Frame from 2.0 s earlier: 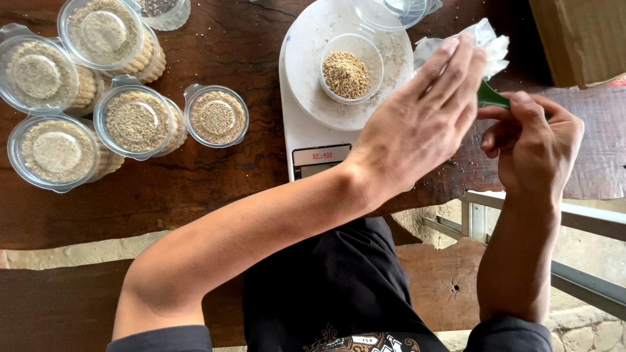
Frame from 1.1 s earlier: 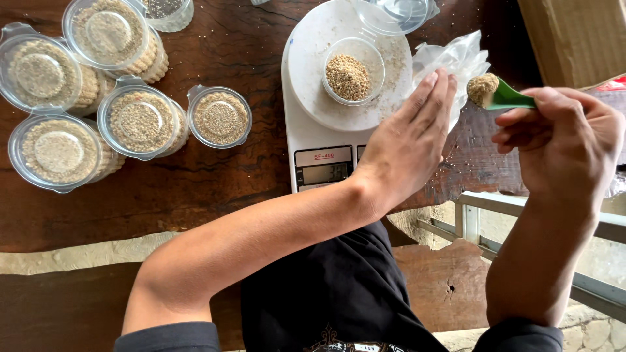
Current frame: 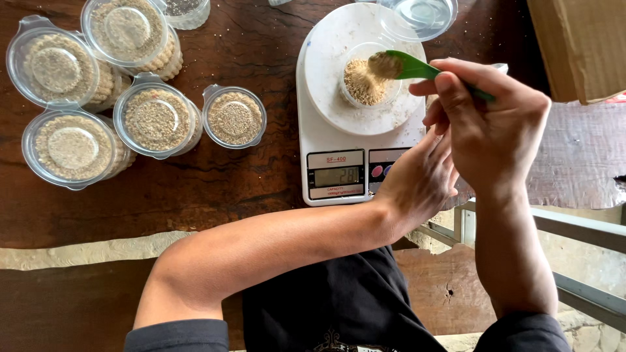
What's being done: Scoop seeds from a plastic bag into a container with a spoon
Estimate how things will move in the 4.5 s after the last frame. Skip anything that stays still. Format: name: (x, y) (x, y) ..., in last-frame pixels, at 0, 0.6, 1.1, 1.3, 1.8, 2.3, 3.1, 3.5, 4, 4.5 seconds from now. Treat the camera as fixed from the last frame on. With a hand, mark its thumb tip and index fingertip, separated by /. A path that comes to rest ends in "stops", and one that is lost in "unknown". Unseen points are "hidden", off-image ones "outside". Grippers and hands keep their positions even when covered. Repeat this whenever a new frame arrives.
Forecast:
green plastic spoon: (426, 71) (556, 98) (550, 146) (550, 151) (534, 138) (520, 130) hidden hidden hidden hidden
crumpled white plastic bag: (500, 67) (474, 86) (452, 78) (444, 75) (485, 145) (481, 139) (492, 143) (496, 155) (497, 148) (448, 94)
left hand: (455, 190)/(456, 145) (478, 170)/(501, 127) (504, 108)/(530, 94) (505, 118)/(535, 78) (518, 86)/(540, 35) (481, 126)/(476, 102) (478, 104)/(495, 100) (504, 124)/(515, 120) (506, 111)/(516, 91) (529, 61)/(533, 44)
right hand: (445, 70)/(434, 68) (581, 106)/(561, 103) (564, 148)/(564, 145) (520, 144)/(521, 135) (504, 115)/(496, 130) (492, 121)/(489, 141) (501, 114)/(523, 154) (507, 106)/(529, 145) (468, 128)/(478, 154) (495, 116)/(506, 144)

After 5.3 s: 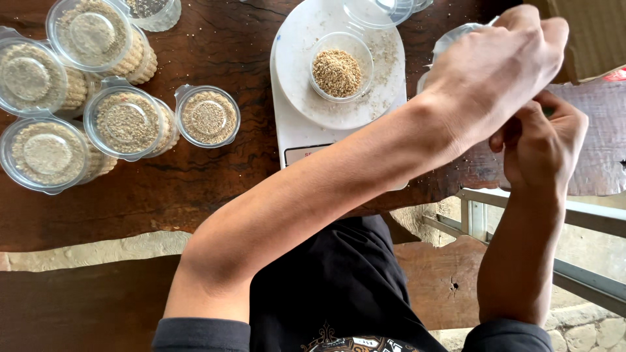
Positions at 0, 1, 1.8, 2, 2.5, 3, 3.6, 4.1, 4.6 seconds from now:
green plastic spoon: (546, 111) (560, 114) (467, 69) (438, 60) (400, 53) (485, 68) (560, 73) (532, 91) (531, 112)
crumpled white plastic bag: (448, 47) (512, 80) stops
left hand: (504, 69)/(527, 48) (358, 10)/outside outside outside outside (270, 0)/outside stops
right hand: (510, 103)/(507, 121) (583, 111)/(571, 113) (489, 49)/(471, 60) (453, 40)/(435, 50) (416, 62)/(410, 52) (511, 64)/(491, 62) (594, 85)/(573, 78) (564, 97)/(550, 100) (557, 116)/(547, 114)

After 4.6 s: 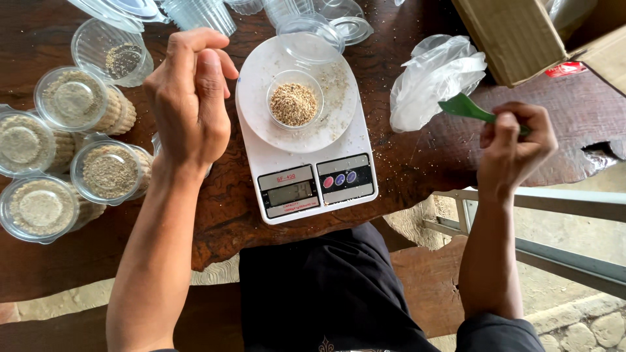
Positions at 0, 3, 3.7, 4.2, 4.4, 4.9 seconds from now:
clear plastic bag of seeds: hidden (460, 58) (423, 87) (414, 93) (417, 89) (427, 96)
left hand: (209, 53)/(227, 45) (199, 48)/(220, 42) (198, 52)/(218, 44) (194, 53)/(215, 43) (190, 55)/(213, 44) (381, 82)/(382, 72)
right hand: (504, 115)/(495, 114) (566, 13)/outside (488, 54)/(492, 55) (469, 64)/(478, 64) (483, 67)/(491, 70) (455, 106)/(515, 91)

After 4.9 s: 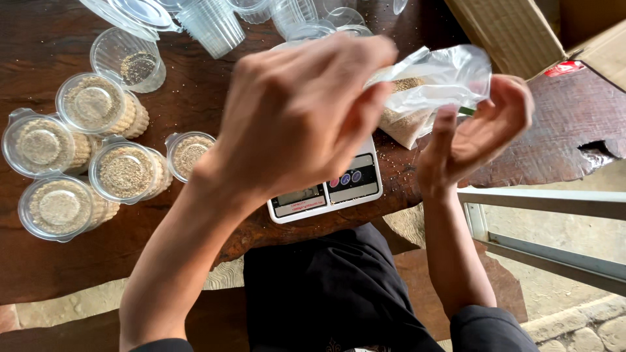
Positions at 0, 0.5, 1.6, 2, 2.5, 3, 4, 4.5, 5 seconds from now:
green plastic spoon: (467, 110) (467, 110) (467, 110) (475, 107) (489, 105) (529, 104) (439, 91) (457, 92) (476, 91)
clear plastic bag of seeds: (423, 96) (430, 96) (439, 101) (403, 99) stops
left hand: (380, 79)/(380, 70) (396, 63)/(419, 45) (407, 59)/(429, 49) (404, 48)/(417, 20) (245, 49)/(259, 37) (245, 67)/(260, 60) (245, 73)/(258, 66) stops
right hand: (449, 105)/(505, 88) (398, 123)/(475, 91) (509, 118)/(532, 107) (468, 113)/(478, 100) (481, 97)/(473, 93) (568, 129)/(562, 129) (455, 70)/(443, 86) (481, 66)/(464, 85) (500, 65)/(482, 87)

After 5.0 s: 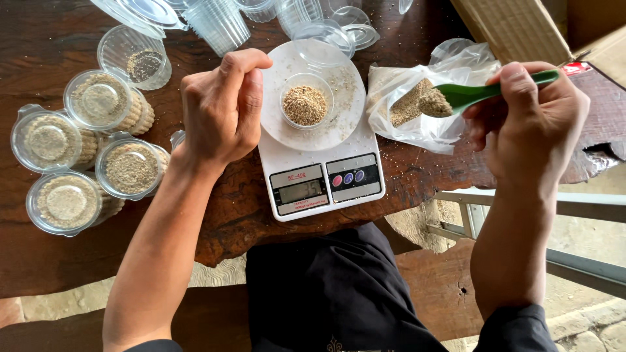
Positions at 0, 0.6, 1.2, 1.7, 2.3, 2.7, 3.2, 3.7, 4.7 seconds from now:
green plastic spoon: (485, 92) (434, 106) (399, 75) (369, 72) (356, 84) (473, 101) (439, 90) (487, 68) (449, 73)
clear plastic bag of seeds: (413, 104) (413, 104) (413, 104) (413, 104) (413, 104) (413, 104) (413, 104) (412, 103) (415, 81)
left hand: (253, 72)/(266, 65) (249, 70)/(262, 63) (247, 71)/(262, 64) (247, 71)/(263, 64) (247, 71)/(263, 64) (250, 73)/(264, 67) (320, 108)/(330, 99) (333, 108)/(342, 95) (378, 99)/(386, 90)
right hand: (509, 66)/(490, 88) (455, 75)/(438, 99) (415, 46)/(403, 71) (379, 52)/(378, 65) (361, 89)/(363, 81) (482, 84)/(490, 89) (445, 77)/(453, 84) (499, 44)/(501, 57) (458, 56)/(465, 61)

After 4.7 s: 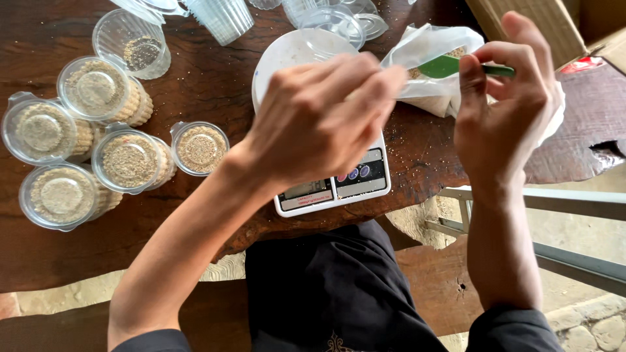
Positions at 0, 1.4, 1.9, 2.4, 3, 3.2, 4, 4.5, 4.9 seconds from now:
green plastic spoon: (460, 66) (467, 69) (438, 76) (454, 94) (443, 98) (442, 98) (483, 112) (444, 117) (383, 101)
clear plastic bag of seeds: (434, 72) (427, 63) (419, 72) (420, 73) (423, 72) (418, 74) (418, 82) stops
left hand: (388, 92)/(398, 83) (399, 106)/(396, 118) (341, 93)/(353, 103) (393, 133)/(423, 114) (396, 117)/(391, 130) (393, 119)/(391, 130) (275, 49)/(280, 48) (268, 44)/(278, 56) (262, 41)/(274, 61)
right hand: (470, 49)/(477, 54) (472, 56)/(476, 62) (436, 75)/(443, 73) (432, 88)/(437, 102) (454, 85)/(444, 91) (453, 87)/(445, 95) (489, 104)/(474, 107) (446, 102)/(432, 104) (383, 85)/(374, 94)

